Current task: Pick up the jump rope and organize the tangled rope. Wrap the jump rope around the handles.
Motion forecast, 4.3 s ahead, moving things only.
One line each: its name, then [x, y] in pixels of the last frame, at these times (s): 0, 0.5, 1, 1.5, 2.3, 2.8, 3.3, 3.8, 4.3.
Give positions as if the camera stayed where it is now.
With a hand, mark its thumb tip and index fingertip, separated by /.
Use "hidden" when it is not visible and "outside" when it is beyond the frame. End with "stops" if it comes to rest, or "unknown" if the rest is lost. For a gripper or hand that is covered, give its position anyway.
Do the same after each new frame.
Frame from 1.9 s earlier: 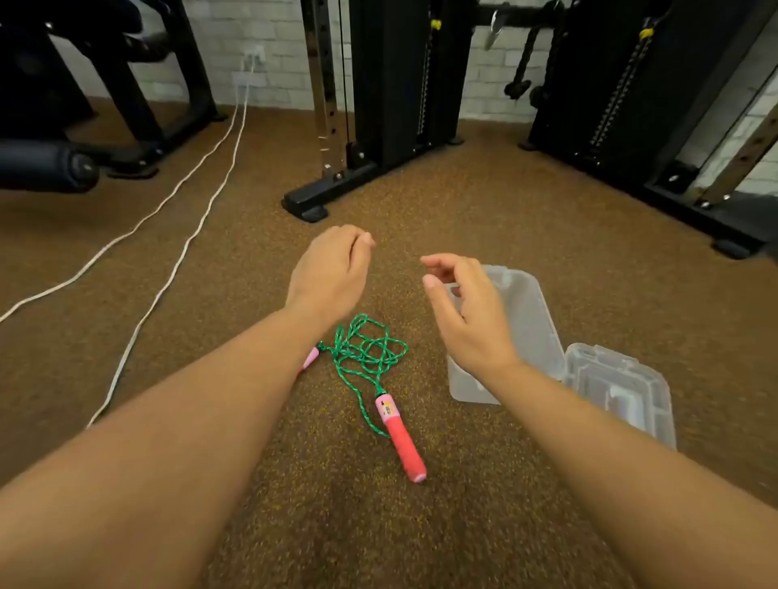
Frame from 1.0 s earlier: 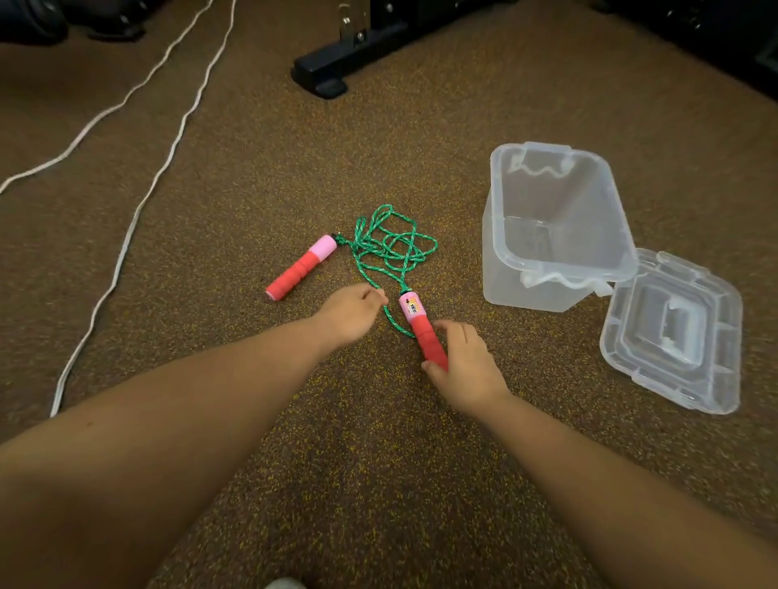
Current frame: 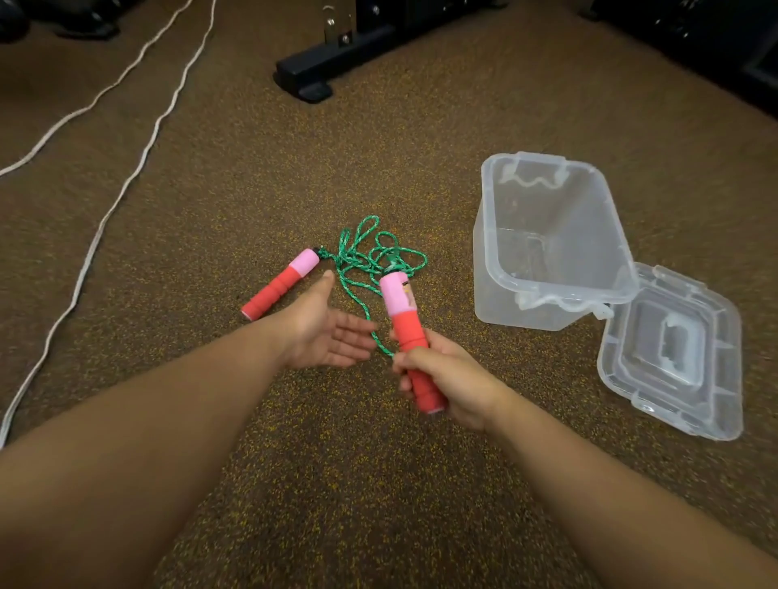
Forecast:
green jump rope with red and pink handles: [365, 261] [362, 288] [369, 294] [378, 317] [383, 276] [373, 311] [361, 270] [366, 274] [360, 301]
left hand: [334, 274]/[376, 336] [380, 264]/[410, 295] [389, 270]/[421, 289] [411, 290]/[434, 322] [368, 201]/[428, 239] [403, 223]/[437, 330] [367, 198]/[406, 208] [357, 183]/[422, 251] [417, 253]/[422, 298]
right hand: [388, 363]/[386, 342] [380, 425]/[379, 403] [370, 427]/[378, 383] [396, 317]/[372, 294] [390, 316]/[389, 331] [413, 249]/[420, 269] [414, 307]/[411, 329] [396, 282]/[385, 293] [418, 243]/[420, 258]

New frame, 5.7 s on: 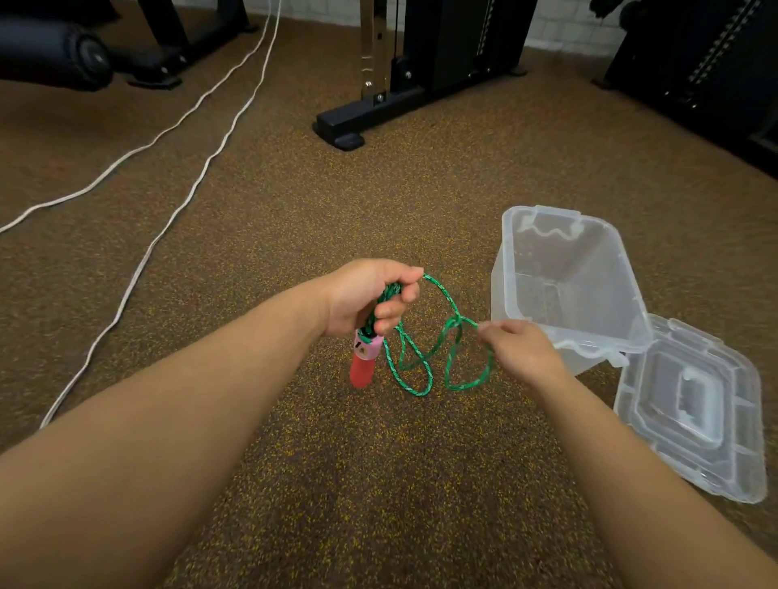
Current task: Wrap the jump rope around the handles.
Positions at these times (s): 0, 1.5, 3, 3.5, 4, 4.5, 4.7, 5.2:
green jump rope with red and pink handles: [379, 318] [383, 305] [366, 330] [374, 280] [384, 304] [391, 332] [392, 306] [393, 287]
left hand: [421, 276]/[407, 300] [387, 232]/[422, 288] [419, 262]/[407, 297] [378, 215]/[417, 229] [389, 229]/[424, 304] [433, 293]/[462, 332] [422, 255]/[458, 281] [375, 208]/[422, 257]
right hand: [481, 325]/[472, 326] [401, 304]/[397, 329] [427, 287]/[416, 304] [408, 334]/[408, 362] [406, 272]/[401, 296] [437, 271]/[432, 292] [418, 311]/[403, 327] [385, 335]/[392, 351]

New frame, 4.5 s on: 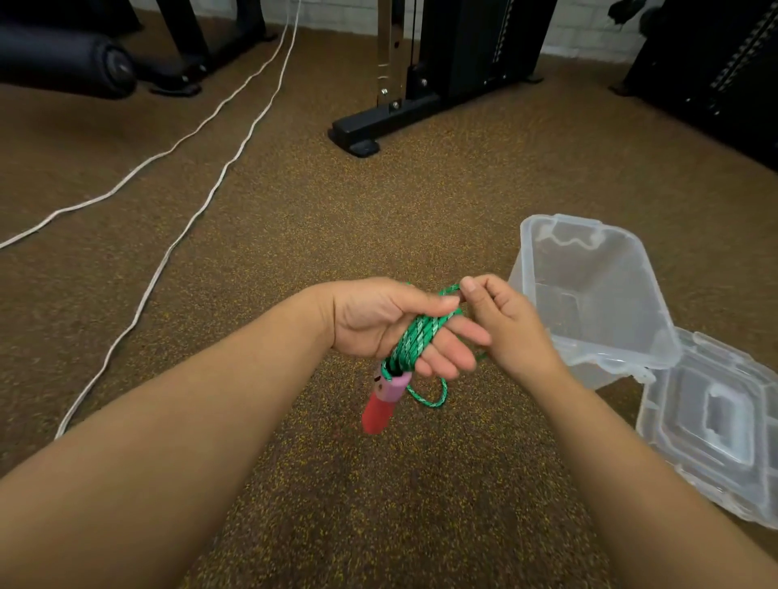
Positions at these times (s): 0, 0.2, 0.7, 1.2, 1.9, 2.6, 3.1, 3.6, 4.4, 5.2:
green jump rope with red and pink handles: [411, 344] [411, 317] [412, 297] [415, 340] [406, 304] [395, 306] [392, 331] [380, 288] [373, 331] [390, 283]
left hand: [455, 305]/[485, 346] [444, 266]/[480, 293] [395, 217]/[441, 267] [416, 236]/[463, 346] [424, 255]/[464, 277] [418, 239]/[442, 300] [453, 287]/[459, 324] [394, 221]/[429, 241] [440, 277]/[443, 321] [385, 203]/[426, 256]
right hand: [458, 282]/[452, 303] [437, 322]/[422, 338] [404, 346]/[410, 363] [445, 269]/[446, 297] [443, 330]/[433, 358] [417, 284]/[407, 315] [472, 258]/[462, 289] [400, 344]/[395, 371] [456, 260]/[447, 299] [383, 330]/[387, 347]

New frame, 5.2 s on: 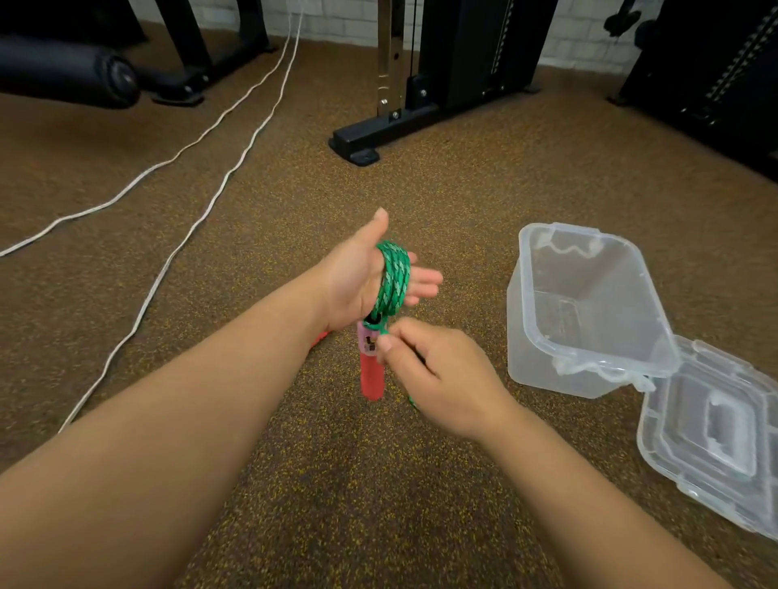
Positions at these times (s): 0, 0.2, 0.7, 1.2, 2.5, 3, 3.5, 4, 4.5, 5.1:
green jump rope with red and pink handles: [389, 291] [387, 318] [387, 333] [372, 272] [383, 291] [387, 293] [383, 314] [393, 282] [364, 280] [399, 329]
left hand: [385, 213]/[425, 264] [411, 239]/[433, 322] [423, 254]/[409, 290] [374, 197]/[410, 216] [398, 211]/[430, 238] [392, 220]/[416, 253] [444, 253]/[427, 331] [409, 185]/[429, 209] [384, 181]/[403, 231] [442, 201]/[414, 300]
right hand: [382, 339]/[386, 355] [419, 276]/[410, 299] [454, 288]/[432, 305] [400, 360]/[396, 384] [441, 321]/[429, 344] [404, 315]/[394, 341] [461, 261]/[451, 297] [445, 307]/[425, 334] [395, 310]/[381, 325] [431, 299]/[428, 269]

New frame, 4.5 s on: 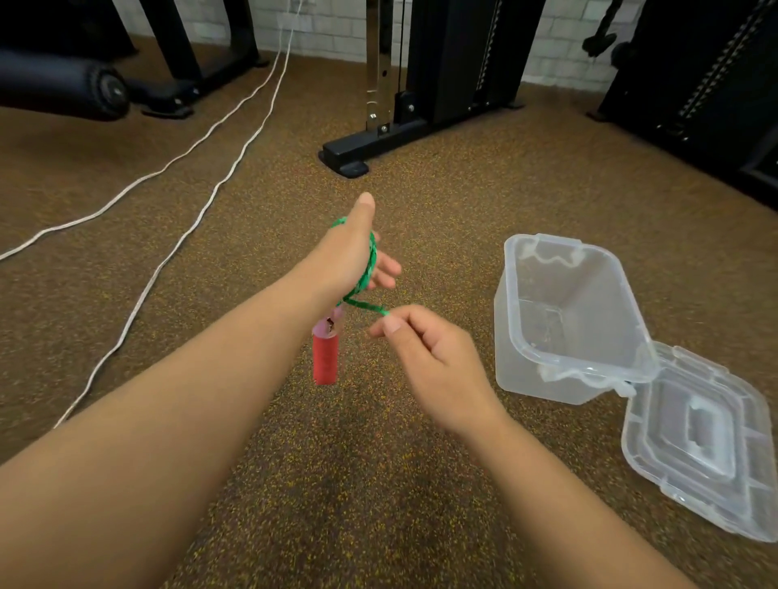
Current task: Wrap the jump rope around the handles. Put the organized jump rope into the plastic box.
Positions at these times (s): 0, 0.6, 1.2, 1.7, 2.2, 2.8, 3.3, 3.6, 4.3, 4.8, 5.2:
green jump rope with red and pink handles: [353, 291] [386, 338] [396, 344] [417, 328] [449, 315] [490, 321] [504, 325] [519, 311] [619, 289] [621, 293] [646, 289]
clear plastic box: [573, 318] [573, 318] [573, 318] [573, 318] [573, 318] [573, 318] [576, 320] [548, 373] [557, 400] stops
left hand: [372, 195]/[391, 243] [427, 215]/[401, 310] [421, 355]/[436, 343] [430, 302]/[437, 288] [448, 282]/[456, 275] [478, 294]/[490, 287] [489, 300]/[494, 292] [514, 285]/[496, 281] [577, 239]/[584, 236] [603, 245]/[613, 249] [624, 230]/[629, 231]
right hand: [383, 320]/[369, 335] [417, 309]/[415, 280] [417, 330]/[408, 314] [430, 307]/[430, 291] [480, 317]/[470, 280] [630, 310]/[654, 304] [640, 336]/[627, 329] [614, 376]/[608, 365] [598, 399]/[586, 305] [548, 386]/[545, 338] [557, 365]/[546, 346]

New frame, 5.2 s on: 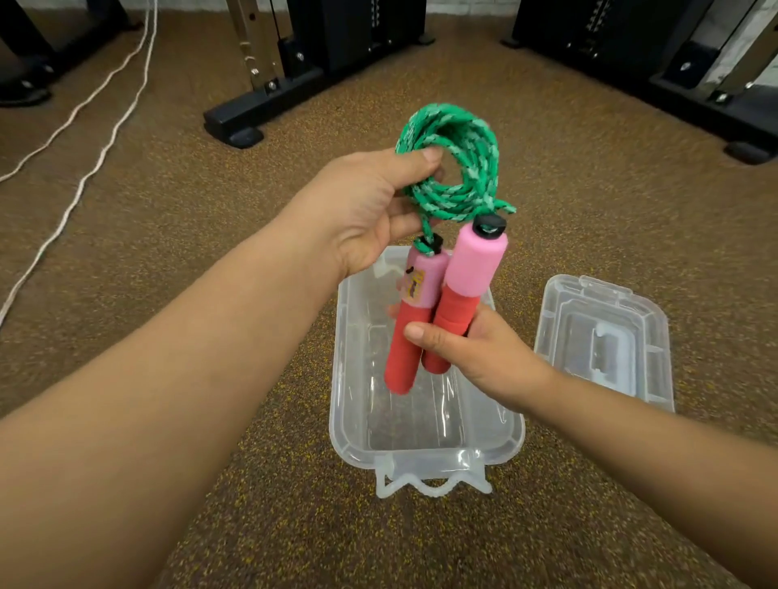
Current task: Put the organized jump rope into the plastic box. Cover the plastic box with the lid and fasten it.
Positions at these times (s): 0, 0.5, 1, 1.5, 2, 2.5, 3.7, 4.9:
green jump rope with red and pink handles: [447, 231] [424, 316] [416, 341] [410, 354] [409, 359] [403, 348] stops
clear plastic lid: [604, 350] [604, 350] [604, 350] [604, 350] [604, 350] [604, 350] [739, 342] [426, 330]
left hand: [442, 163]/[447, 163] [420, 275]/[420, 271] [406, 299]/[396, 307] [398, 325]/[383, 322] [387, 313]/[382, 308] [600, 329]/[627, 309] [686, 331]/[698, 331] [358, 328]/[354, 330]
right hand: [403, 329]/[395, 309] [398, 387]/[406, 377] [406, 375]/[437, 356] [422, 389]/[429, 346] [462, 308]/[437, 302] [634, 401]/[619, 382] outside [483, 266]/[472, 266]

